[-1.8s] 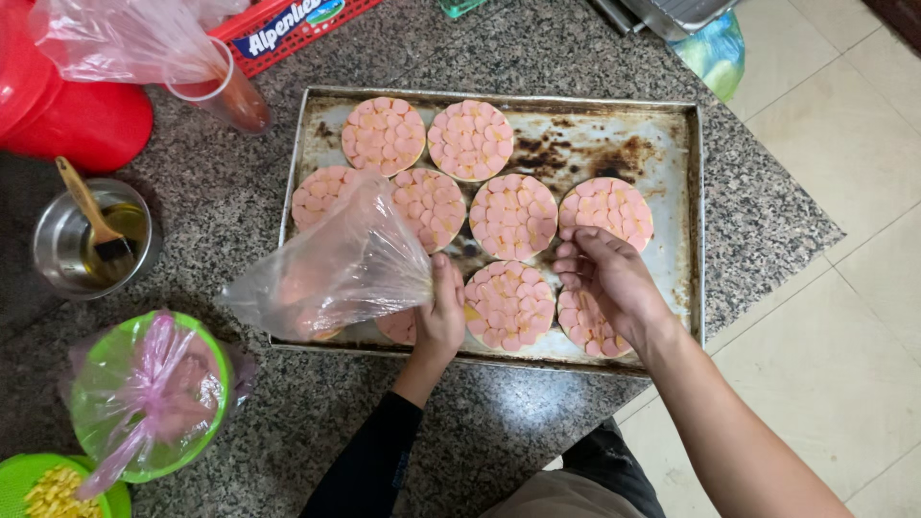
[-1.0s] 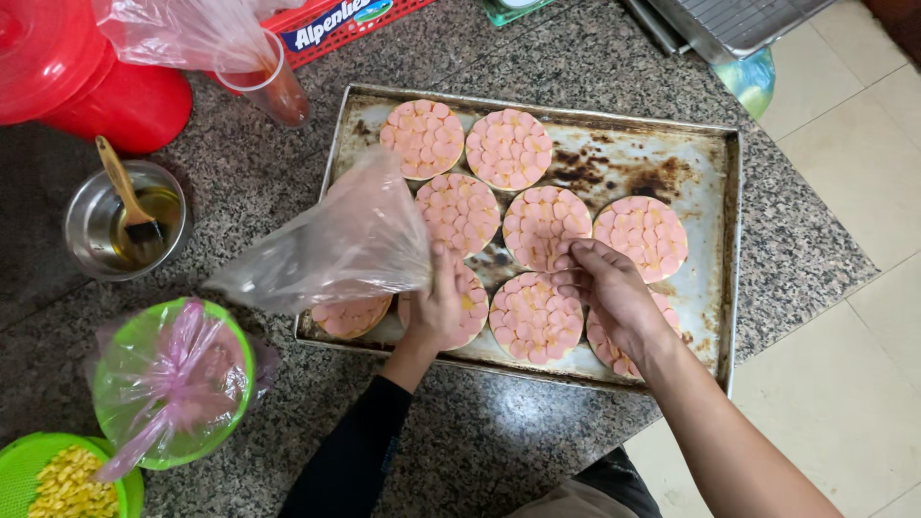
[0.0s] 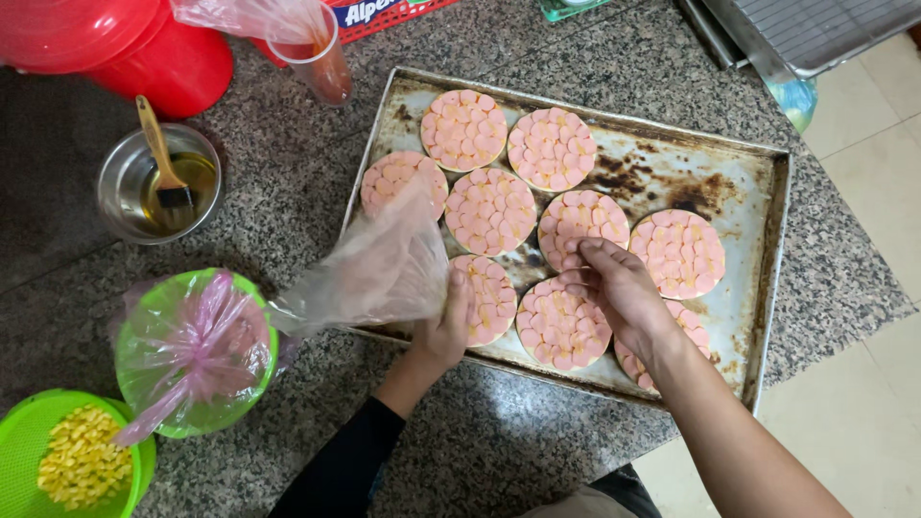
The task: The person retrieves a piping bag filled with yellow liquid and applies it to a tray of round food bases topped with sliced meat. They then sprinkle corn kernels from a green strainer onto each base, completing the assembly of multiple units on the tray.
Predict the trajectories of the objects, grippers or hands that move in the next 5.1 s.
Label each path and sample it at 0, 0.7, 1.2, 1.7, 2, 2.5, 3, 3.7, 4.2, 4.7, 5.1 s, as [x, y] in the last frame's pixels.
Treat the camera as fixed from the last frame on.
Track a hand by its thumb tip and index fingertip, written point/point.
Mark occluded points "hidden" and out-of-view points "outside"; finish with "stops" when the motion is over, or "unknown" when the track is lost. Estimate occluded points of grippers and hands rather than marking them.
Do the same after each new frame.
clear piping bag with yellow sauce: [374, 269] [328, 271] [214, 308] [380, 205] [390, 189] [300, 151] outside outside stops
green strainer with corn: [69, 460] [69, 460] [69, 460] [69, 460] [69, 460] [69, 460] [69, 460] [69, 460] [69, 460] [72, 408] outside
left hand: [454, 281]/[463, 309] [416, 260]/[426, 292] [278, 258]/[357, 276] [414, 161]/[486, 191] [471, 151]/[546, 198] [455, 159]/[496, 215] [403, 19]/[410, 24] [524, 81]/[520, 55] [254, 387]/[210, 357] [119, 433]/[130, 427] outside
right hand: [588, 247]/[572, 252] [574, 245]/[559, 254] [575, 232]/[557, 236] [675, 260]/[662, 229] [692, 247]/[688, 238] [545, 219]/[548, 269] [557, 87]/[499, 104] [558, 120]/[521, 135] [322, 285]/[300, 318] [269, 296]/[248, 332] [321, 268]/[295, 292]

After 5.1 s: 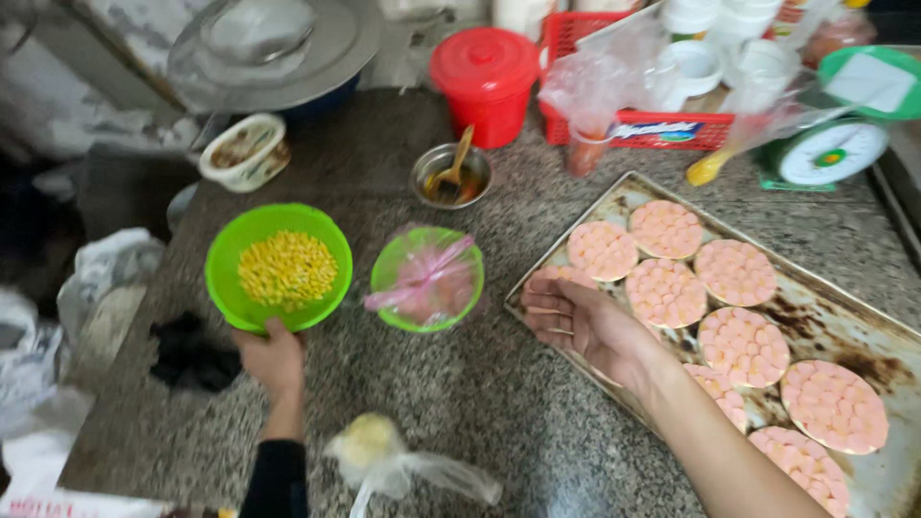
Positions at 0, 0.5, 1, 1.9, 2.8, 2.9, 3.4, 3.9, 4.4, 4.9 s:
green strainer with corn: [279, 268] [813, 300] outside outside outside stops
handful of corn kernels: hidden hidden hidden outside outside outside [715, 286] [668, 255] [670, 250] [667, 246]
left hand: [262, 316]/[246, 311] [685, 291]/[681, 266] outside/[920, 456] outside outside/[920, 411] outside/[919, 395] [730, 287]/[726, 272] [676, 234]/[681, 229] [658, 226]/[670, 226] [643, 231]/[656, 230]
right hand: [562, 279]/[533, 287] outside/[877, 359] outside outside outside outside [725, 272]/[716, 273] [674, 243]/[664, 242] [678, 241]/[669, 244] [668, 253]/[664, 247]

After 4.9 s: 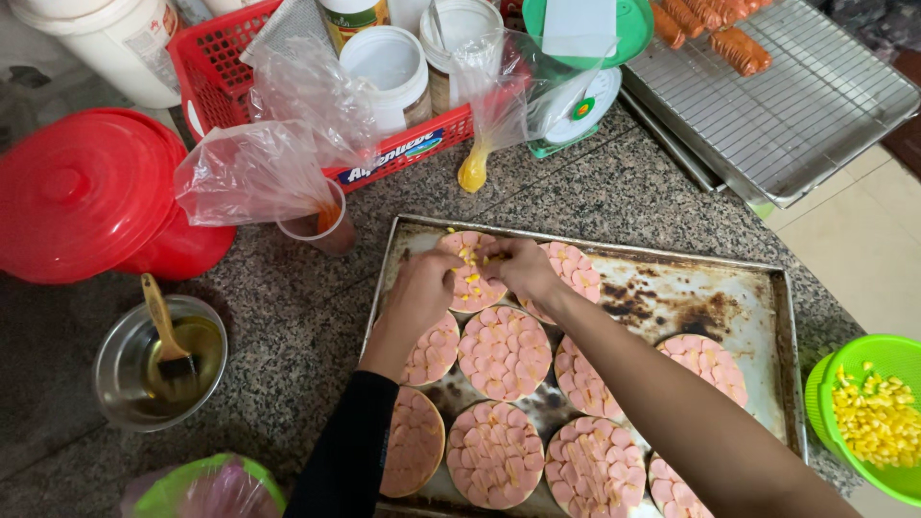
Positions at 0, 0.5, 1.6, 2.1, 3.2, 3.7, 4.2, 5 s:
handful of corn kernels: [481, 259] [483, 262] [539, 270] [595, 290] [556, 278] [559, 277] [564, 266] [564, 266]
left hand: [447, 272]/[460, 262] [446, 271]/[464, 252] [417, 242]/[425, 230] [416, 238]/[422, 236] [530, 275]/[539, 267] [525, 289]/[537, 280] [528, 277]/[538, 268] [535, 284]/[540, 274]
right hand: [485, 267]/[478, 260] [488, 265]/[483, 259] [539, 255]/[526, 258] [598, 283]/[581, 276] [558, 278]/[553, 271] [578, 268]/[570, 264] [565, 264]/[557, 256] [603, 269]/[587, 262]

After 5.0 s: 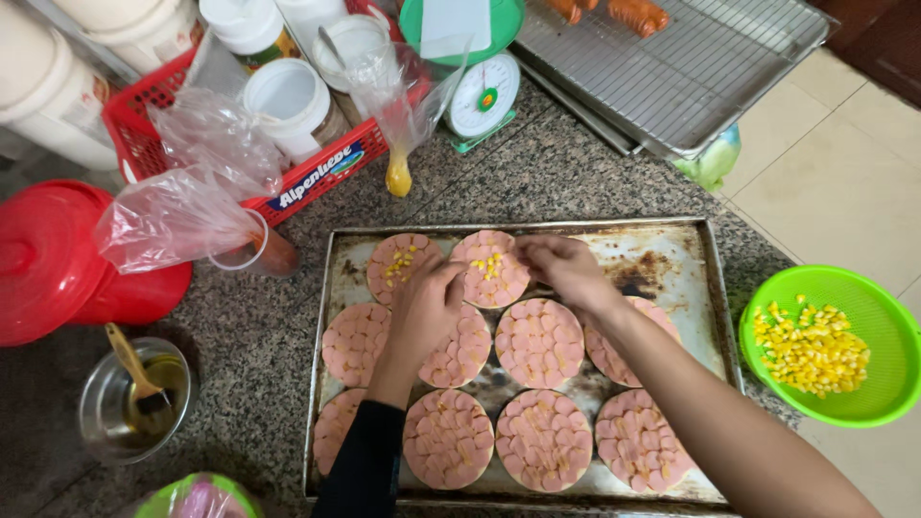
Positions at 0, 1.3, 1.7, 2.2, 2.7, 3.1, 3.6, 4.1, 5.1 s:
green strainer with corn: [830, 345] [787, 321] [799, 320] [779, 338] stops
handful of corn kernels: hidden hidden hidden [673, 294] [506, 289] [477, 275] [471, 267] [473, 259] [539, 283]
left hand: [459, 278]/[464, 267] [706, 329]/[653, 288] [710, 319]/[683, 286] [699, 322]/[689, 298] [487, 294]/[495, 274] [462, 273]/[467, 262] [445, 261]/[450, 253] [441, 249]/[452, 240] [431, 273]/[440, 251]
right hand: [529, 250]/[517, 246] [732, 278]/[723, 285] [751, 276]/[743, 296] [659, 265]/[653, 279] [499, 270]/[486, 278] [475, 269]/[475, 262] [492, 256]/[480, 260] [482, 241]/[477, 240] [535, 257]/[527, 271]

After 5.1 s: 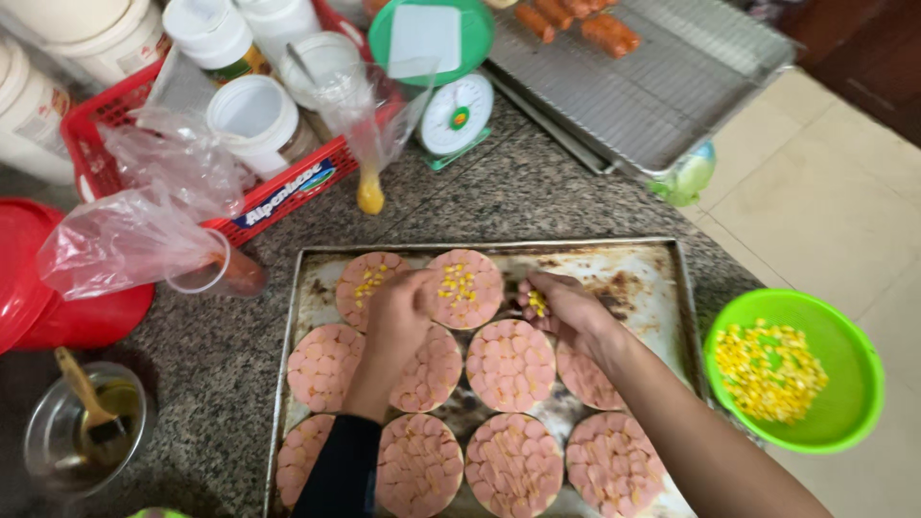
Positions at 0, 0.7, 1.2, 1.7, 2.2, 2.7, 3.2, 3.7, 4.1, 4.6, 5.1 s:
handful of corn kernels: hidden hidden hidden [778, 332] [592, 360] [391, 391] [347, 368] [342, 362] [341, 367] [341, 372] [337, 375]
left hand: [425, 295]/[435, 272] [646, 377]/[641, 357] [678, 385]/[669, 366] [713, 391]/[696, 368] [625, 395]/[615, 368] [392, 402]/[383, 379] [328, 366]/[330, 356] [318, 358]/[327, 351] [329, 382]/[334, 371] [313, 382]/[323, 370] [319, 358]/[335, 344]
right hand: [530, 276]/[523, 291] [686, 340]/[698, 304] [701, 304]/[709, 318] [740, 288]/[744, 309] [587, 314]/[593, 335] [401, 355]/[385, 370] [359, 354]/[359, 350] [367, 346]/[364, 337] [374, 356]/[369, 354] [366, 338]/[361, 328] [360, 350]/[364, 345]

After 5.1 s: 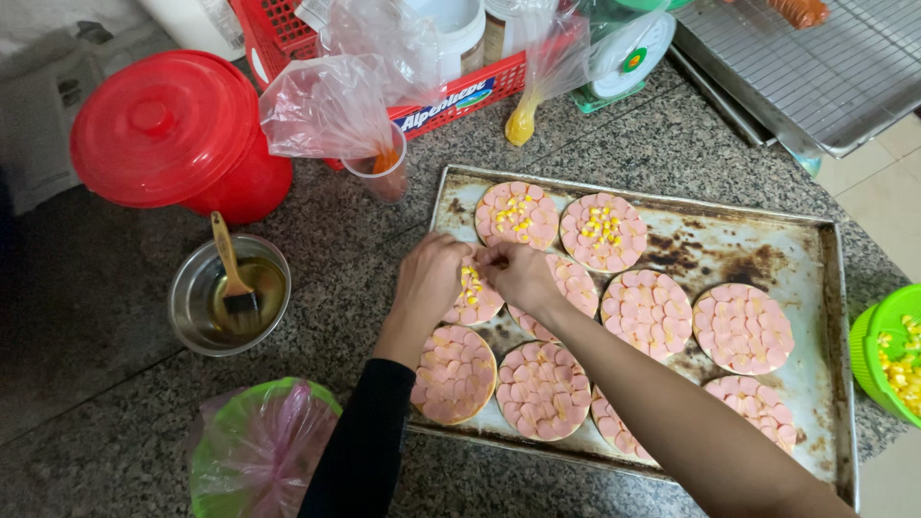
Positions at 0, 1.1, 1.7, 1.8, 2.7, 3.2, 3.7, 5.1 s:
green strainer with corn: [895, 357] [895, 357] [895, 357] [895, 357] [874, 331] [893, 338] [909, 340] outside
handful of corn kernels: [471, 281] [456, 265] stops
left hand: [455, 261]/[471, 252] [445, 276]/[450, 266] [534, 287]/[532, 274] [595, 292]/[591, 276] [817, 360]/[769, 294] [826, 342]/[795, 289] [822, 340]/[778, 288] [541, 288]/[543, 270]
right hand: [483, 266]/[485, 264] [498, 258]/[488, 255] [620, 259]/[609, 264] [685, 266]/[669, 271] [804, 332]/[795, 320] [809, 343]/[821, 324] [844, 302]/[826, 316] [541, 271]/[527, 274]

